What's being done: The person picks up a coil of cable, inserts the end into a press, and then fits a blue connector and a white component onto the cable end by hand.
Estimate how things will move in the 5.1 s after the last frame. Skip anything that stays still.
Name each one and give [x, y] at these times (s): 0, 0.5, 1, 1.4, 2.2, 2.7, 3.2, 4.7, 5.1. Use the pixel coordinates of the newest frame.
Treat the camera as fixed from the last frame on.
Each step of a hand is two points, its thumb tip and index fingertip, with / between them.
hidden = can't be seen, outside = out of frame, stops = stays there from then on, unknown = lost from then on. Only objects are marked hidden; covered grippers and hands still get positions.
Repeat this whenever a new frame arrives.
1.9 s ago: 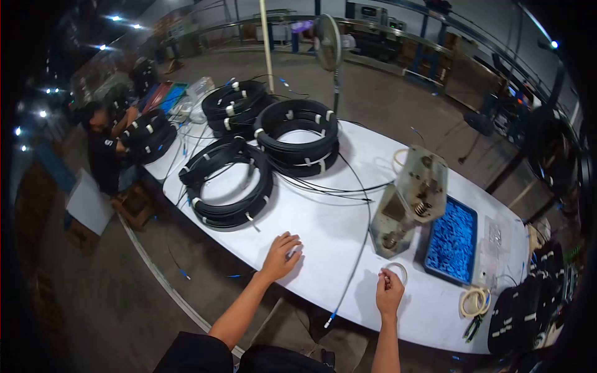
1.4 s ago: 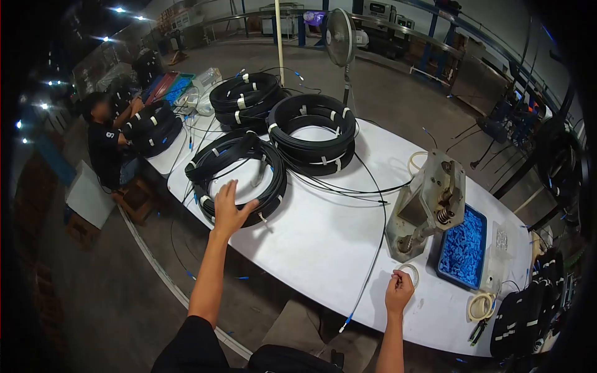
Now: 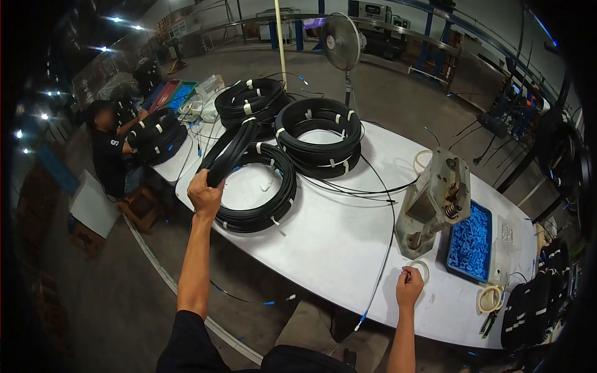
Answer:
black cable coil with white tape: [229, 153] [272, 158] [307, 205] [298, 203] [316, 228] [345, 258] [345, 284] [350, 285] [354, 280]
left hand: [221, 180]/[210, 174] [258, 186]/[249, 182] [307, 243]/[306, 244] [298, 247]/[283, 221] [269, 221]/[268, 214] [305, 261]/[303, 253] [311, 269]/[310, 261] [331, 226]/[329, 206] [318, 193]/[320, 199]
right hand: [406, 273]/[405, 270] [406, 273]/[404, 271] [381, 239]/[385, 235] [336, 202]/[344, 190] [360, 231]/[364, 221] [386, 251]/[392, 237] [372, 252]/[379, 238] [376, 255]/[381, 244] [376, 248]/[384, 234]

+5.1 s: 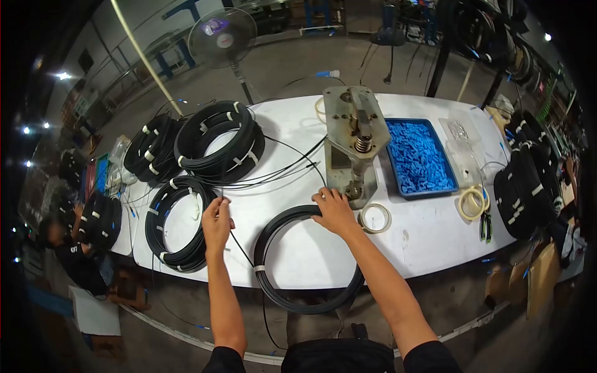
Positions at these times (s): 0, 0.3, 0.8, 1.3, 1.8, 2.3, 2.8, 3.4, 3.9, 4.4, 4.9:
black cable coil with white tape: [310, 259] [310, 257] [308, 255] [309, 261] [290, 256] [288, 249] [282, 242] stops
left hand: [225, 201]/[232, 204] [230, 166]/[232, 162] [240, 177]/[237, 186] [238, 171]/[236, 184] [250, 188]/[247, 189] [271, 176]/[269, 176] [281, 183]/[275, 157] [338, 209]/[338, 201] [344, 206]/[344, 202] [337, 198]/[337, 194] [335, 193]/[333, 190]
right hand: [315, 218]/[316, 201] [314, 217]/[314, 202] [308, 217]/[309, 202] [336, 230]/[342, 220] [323, 219]/[333, 215] [346, 215]/[347, 211] [357, 210]/[357, 204] [353, 211]/[353, 207] [366, 201]/[362, 201] [367, 194]/[367, 192] [365, 191]/[363, 188]

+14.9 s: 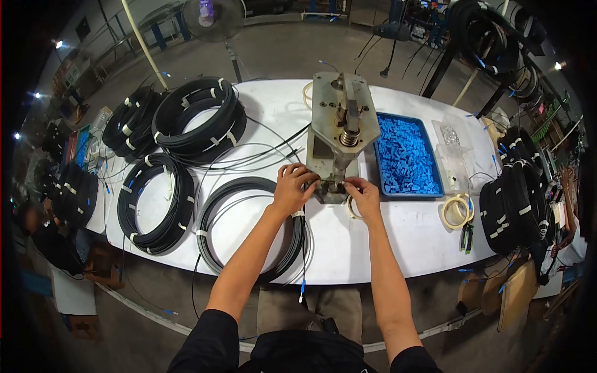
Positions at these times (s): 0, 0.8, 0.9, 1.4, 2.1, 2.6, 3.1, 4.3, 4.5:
black cable coil with white tape: [251, 230] [255, 231] [256, 230] [260, 231] [269, 230] stops
small blue connector housing: hidden hidden hidden hidden hidden [404, 184] [401, 197] [379, 197] [376, 199]
left hand: [318, 184]/[316, 178] [327, 211]/[329, 207] [334, 213]/[335, 209] [349, 202]/[347, 198] [375, 197]/[374, 195] [372, 195]/[371, 192] [371, 198]/[370, 195] [360, 200]/[359, 196] [357, 201]/[358, 196]
right hand: [345, 185]/[344, 182] [352, 205]/[351, 202] [355, 205]/[354, 203] [362, 203]/[360, 197] [402, 189]/[405, 188] [404, 187]/[407, 187] [406, 199]/[402, 192] [382, 200]/[381, 193] [379, 200]/[378, 193]

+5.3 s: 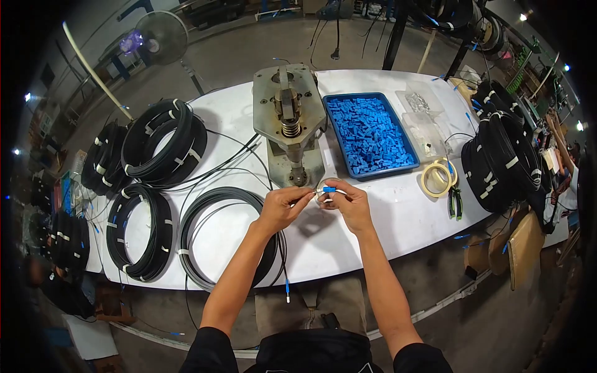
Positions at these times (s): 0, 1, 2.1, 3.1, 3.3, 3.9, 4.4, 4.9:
small blue connector housing: [328, 189] [306, 197] [316, 193] [307, 200] [307, 200] [306, 198] [305, 198] [303, 203]
left hand: [310, 197]/[311, 191] [298, 200]/[297, 197] [286, 201]/[286, 195] [300, 204]/[298, 200] stops
right hand: [331, 194]/[324, 183] [311, 199]/[309, 193] [322, 194]/[319, 189] [314, 201]/[312, 196] [314, 200]/[312, 196] [312, 198]/[310, 193] [311, 200]/[310, 196] [308, 203]/[306, 198]

